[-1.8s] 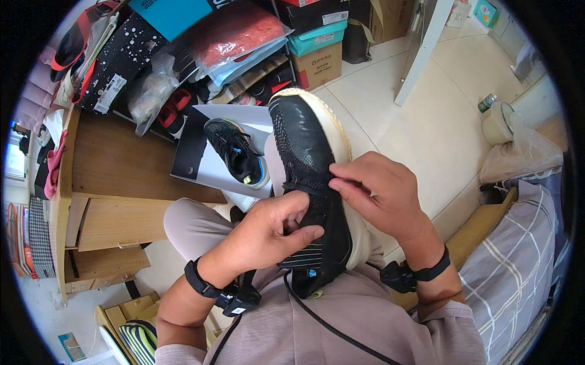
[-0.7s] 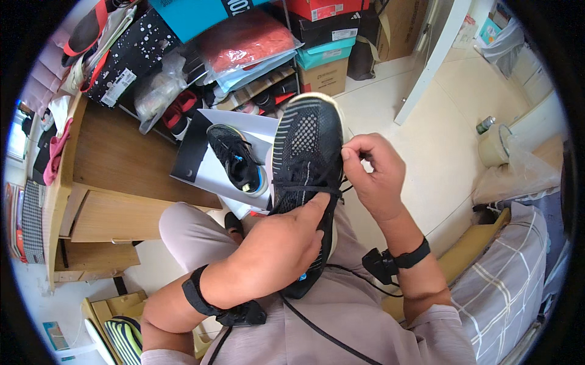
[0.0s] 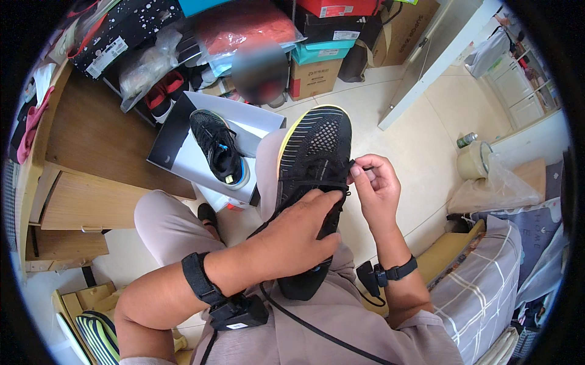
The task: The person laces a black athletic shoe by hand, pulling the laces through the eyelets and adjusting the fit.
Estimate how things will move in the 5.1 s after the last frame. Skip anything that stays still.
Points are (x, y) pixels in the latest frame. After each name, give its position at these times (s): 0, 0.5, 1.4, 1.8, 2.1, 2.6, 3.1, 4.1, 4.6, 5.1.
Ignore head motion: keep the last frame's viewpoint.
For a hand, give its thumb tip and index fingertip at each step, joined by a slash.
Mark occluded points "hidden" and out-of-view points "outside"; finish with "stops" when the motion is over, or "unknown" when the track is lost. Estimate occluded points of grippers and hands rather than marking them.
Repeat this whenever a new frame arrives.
black shoelace: (346, 182) (357, 182) (361, 186) (361, 191) (373, 204) (419, 193) (413, 207) (360, 183) (364, 182) (339, 192)
left hand: (335, 237)/(337, 191) (355, 235)/(351, 191) (356, 239)/(351, 196) (332, 231)/(340, 195) (328, 231)/(338, 198) (328, 230)/(337, 195) (327, 230)/(336, 194) (324, 236)/(337, 199) (303, 241)/(321, 199) (321, 230)/(328, 200)
right hand: (353, 168)/(357, 161) (364, 190)/(364, 186) (364, 199)/(366, 193) (371, 197)/(373, 193) (390, 216)/(394, 227) (489, 203)/(484, 190) (480, 225)/(479, 225) (369, 178)/(369, 179) (405, 194)/(398, 168) (334, 226)/(340, 216)

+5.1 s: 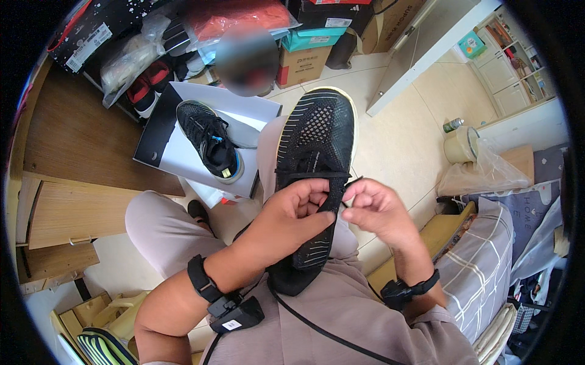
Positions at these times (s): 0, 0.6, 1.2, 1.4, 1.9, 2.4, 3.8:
black shoelace: (346, 179) (346, 181) (366, 194) (354, 188) (350, 197) (352, 192) (339, 184)
left hand: (331, 219)/(335, 187) (333, 198)/(337, 193) (338, 189)/(333, 197) (335, 191)/(335, 194) (341, 194)/(335, 197) (342, 199)/(338, 194) (332, 191)/(339, 188)
right hand: (342, 214)/(347, 203) (342, 195)/(342, 195) (371, 195)/(370, 188) (360, 196)/(360, 190) (356, 203)/(353, 193) (358, 197)/(358, 188) (344, 197)/(346, 184)

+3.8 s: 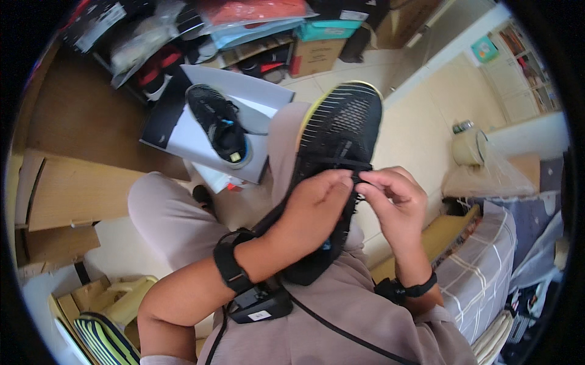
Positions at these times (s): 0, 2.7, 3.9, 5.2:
black athletic shoe with yellow sole: (333, 162) (336, 166) (333, 179) (340, 199)
black shoelace: (357, 175) (345, 203) (185, 189) (190, 189)
left hand: (351, 182)/(357, 179) (382, 195)/(381, 198) (21, 212)/(24, 218) (355, 174)/(357, 165)

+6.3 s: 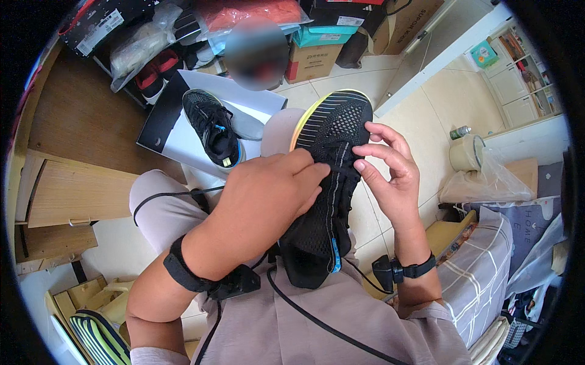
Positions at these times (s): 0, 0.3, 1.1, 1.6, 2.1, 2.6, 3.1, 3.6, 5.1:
black athletic shoe with yellow sole: (329, 187) (325, 187) (324, 187) (323, 182) (318, 181) (318, 179) (332, 193) (339, 192) (336, 189)
black shoelace: (338, 169) (334, 168) (328, 168) (332, 171) (342, 181) (346, 198) (354, 199) (356, 202) (376, 201)
left hand: (310, 193)/(318, 176) (311, 176)/(311, 151) (296, 187)/(298, 175) (303, 229)/(307, 223) (349, 268)/(349, 263) (345, 286)/(351, 270) (325, 186)/(341, 175) (329, 187)/(347, 179) (303, 193)/(310, 159)
right hand: (356, 166)/(357, 151) (354, 178)/(357, 167) (359, 167)/(356, 164) (357, 171)/(351, 165) (361, 177)/(354, 173) (350, 199)/(352, 183) (355, 198)/(359, 190) (360, 206)/(362, 197) (397, 233)/(392, 239)

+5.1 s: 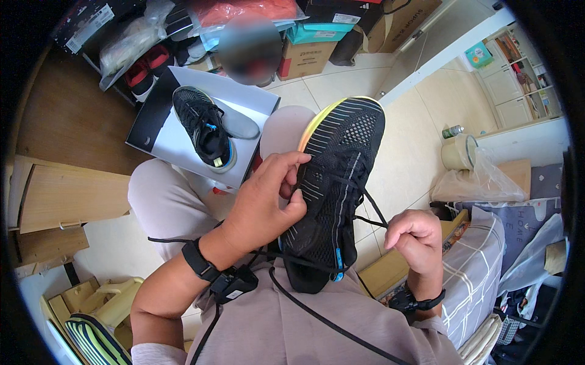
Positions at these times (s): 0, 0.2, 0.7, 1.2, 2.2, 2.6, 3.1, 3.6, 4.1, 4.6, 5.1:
black athletic shoe with yellow sole: (332, 192) (332, 192) (328, 192) (333, 188) (320, 188) (317, 187) (318, 187) (322, 185) (328, 186) (333, 187) (327, 187)
black shoelace: (373, 204) (382, 203) (440, 189) (441, 94) (416, 135) (410, 141) (417, 151) (409, 185) (358, 183) (359, 193) (354, 188)
left hand: (298, 196)/(306, 161) (295, 195)/(306, 161) (296, 194)/(309, 157) (326, 206)/(338, 161) (292, 204)/(308, 185) (290, 204)/(303, 184) (292, 206)/(289, 197) (311, 223)/(308, 213) (320, 223)/(323, 215) (321, 225)/(326, 218) (308, 179)/(318, 161)
right hand: (393, 237)/(389, 244) (400, 232)/(398, 236) (541, 235)/(543, 228) (482, 130)/(468, 82) (444, 135)/(443, 123) (456, 132)/(455, 120) (484, 142)/(484, 127) (482, 161)/(477, 150) (363, 194)/(366, 183) (364, 213)/(368, 209) (344, 220)/(349, 212)

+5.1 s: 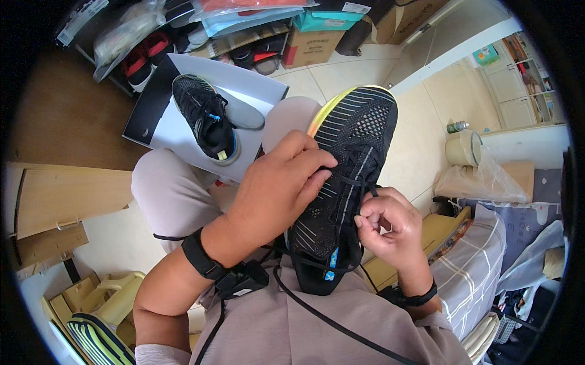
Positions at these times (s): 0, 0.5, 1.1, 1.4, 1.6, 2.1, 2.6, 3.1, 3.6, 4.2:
black athletic shoe with yellow sole: (342, 187) (344, 189) (348, 184) (355, 182) (358, 184) (361, 185) (358, 184) (361, 193) (348, 192) (345, 192)
black shoelace: (368, 188) (384, 181) (382, 182) (384, 185) (387, 188) (390, 188) (385, 189) (386, 189) (373, 190) (370, 190)
left hand: (322, 178)/(333, 159) (331, 180)/(324, 171) (336, 162)/(332, 151) (341, 169)/(346, 154) (345, 177)/(347, 164) (348, 179)/(349, 169) (350, 172)/(356, 161) (340, 167)/(343, 162) (348, 159)/(350, 153) (324, 172)/(325, 165)
right hand: (357, 221)/(363, 213) (391, 188)/(396, 186) (391, 183)/(399, 179) (399, 185)/(402, 183) (409, 183)/(413, 180) (414, 179)/(415, 178) (391, 196)/(394, 190) (400, 191)/(397, 187) (399, 183)/(394, 183) (371, 202)/(382, 184)

